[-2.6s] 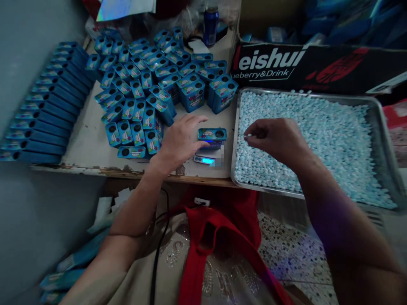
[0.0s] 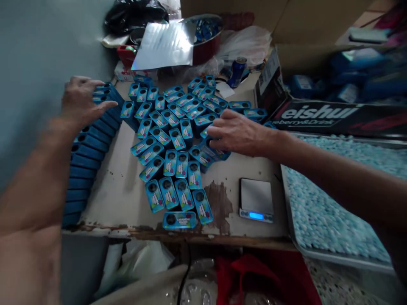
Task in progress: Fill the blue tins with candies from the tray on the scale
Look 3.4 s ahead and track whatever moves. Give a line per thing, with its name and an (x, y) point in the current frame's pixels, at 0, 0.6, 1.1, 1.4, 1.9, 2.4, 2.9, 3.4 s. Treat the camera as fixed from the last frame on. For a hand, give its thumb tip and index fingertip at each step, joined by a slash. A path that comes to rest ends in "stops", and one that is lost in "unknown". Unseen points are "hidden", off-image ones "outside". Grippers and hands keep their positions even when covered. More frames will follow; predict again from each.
blue candy tin: (215, 147) (279, 196) (298, 199) (298, 199) (270, 186) (335, 179) (336, 178) (269, 188)
handful of pale blue candies: hidden hidden hidden hidden (379, 191) outside hidden hidden
left hand: (121, 102)/(108, 88) (164, 185)/(154, 161) (274, 200)/(279, 170) (289, 211)/(283, 185) (272, 196)/(264, 175) (341, 189)/(347, 174) (336, 187)/(342, 173) (271, 196)/(264, 176)
right hand: (215, 139)/(219, 149) (288, 190)/(287, 184) (306, 191)/(298, 177) (333, 185)/(339, 190) (382, 170)/(380, 187) outside/(370, 142) outside/(396, 153) (328, 199)/(320, 190)

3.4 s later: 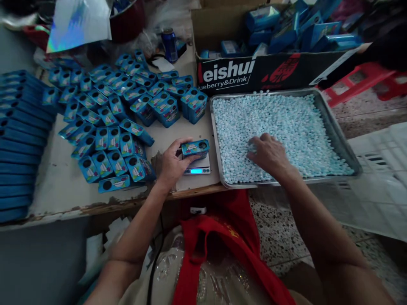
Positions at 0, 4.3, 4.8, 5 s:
left hand: (198, 156)/(190, 140) (106, 198)/(30, 184) (172, 163)/(172, 148) (177, 164)/(171, 146)
right hand: (249, 150)/(248, 145) (238, 150)/(235, 143) (246, 138)/(247, 141) (264, 125)/(261, 130)

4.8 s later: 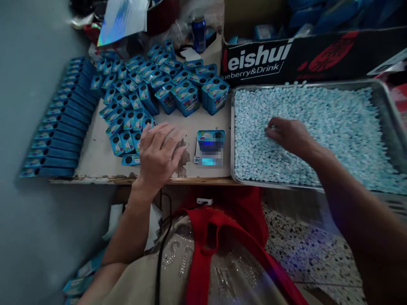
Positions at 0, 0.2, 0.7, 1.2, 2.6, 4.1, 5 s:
blue candy tin: (211, 140) (211, 140) (211, 140) (211, 140) (222, 128) (208, 138) (208, 138)
handful of pale blue candies: hidden (296, 125) (258, 122) (236, 114) hidden hidden hidden
left hand: (184, 146)/(186, 131) (189, 148)/(185, 129) (199, 151)/(195, 132) (198, 151)/(193, 132) (223, 137)/(218, 123) (200, 140)/(195, 121) (199, 150)/(193, 128)
right hand: (267, 131)/(268, 134) (290, 116)/(287, 122) (257, 98)/(256, 117) (225, 88)/(227, 111) (284, 116)/(284, 123) (248, 121)/(262, 127) (216, 134)/(220, 129)

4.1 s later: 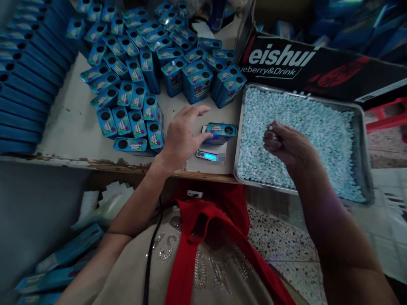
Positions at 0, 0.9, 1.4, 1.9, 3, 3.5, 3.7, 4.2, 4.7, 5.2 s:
blue candy tin: (220, 133) (220, 133) (220, 133) (220, 133) (103, 23) outside outside outside outside outside
blue candy tin: (151, 108) (151, 108) (151, 108) (151, 108) (151, 108) (151, 108) (151, 108) (151, 108) (196, 112) (225, 127)
left hand: (210, 133)/(212, 112) (204, 143)/(204, 118) (209, 137)/(218, 113) (210, 140)/(212, 118) (115, 45)/(111, 8) outside outside (69, 13)/outside (22, 8)/outside (147, 132)/(137, 106)
right hand: (270, 123)/(274, 131) (231, 130)/(234, 126) (248, 130)/(244, 130) (228, 129)/(225, 130) (214, 106)/(210, 114) unknown

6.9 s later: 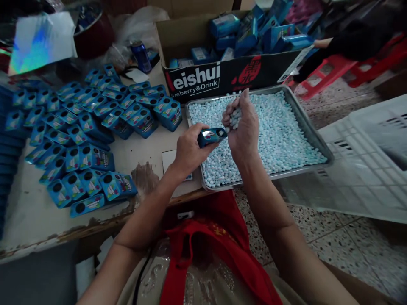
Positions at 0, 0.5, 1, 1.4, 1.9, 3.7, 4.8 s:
blue candy tin: (212, 136) (212, 139) (170, 160) (161, 166) (172, 157) outside hidden
handful of pale blue candies: (235, 118) (254, 121) (234, 140) (233, 142) (226, 146) hidden hidden
left hand: (215, 144)/(210, 132) (216, 148)/(210, 135) (180, 166)/(165, 150) (167, 157)/(162, 152) (185, 152)/(184, 148) outside unknown
right hand: (250, 83)/(221, 98) (260, 97)/(249, 116) (227, 131)/(230, 136) (232, 141)/(233, 135) (223, 143)/(222, 142) (109, 216)/(116, 206) (184, 173)/(181, 175)

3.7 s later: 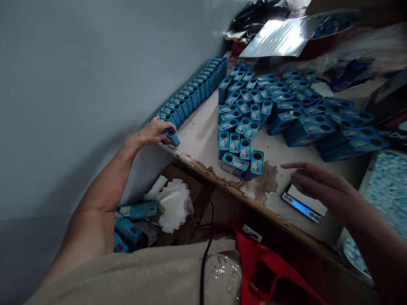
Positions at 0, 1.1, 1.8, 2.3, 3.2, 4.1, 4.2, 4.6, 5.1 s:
blue candy tin: (170, 136) hidden hidden hidden (287, 140) stops
blue candy tin: (235, 164) hidden hidden hidden (342, 181) (339, 181) (341, 182) outside outside
right hand: (278, 173)/(275, 169) (351, 201)/(340, 198) unknown

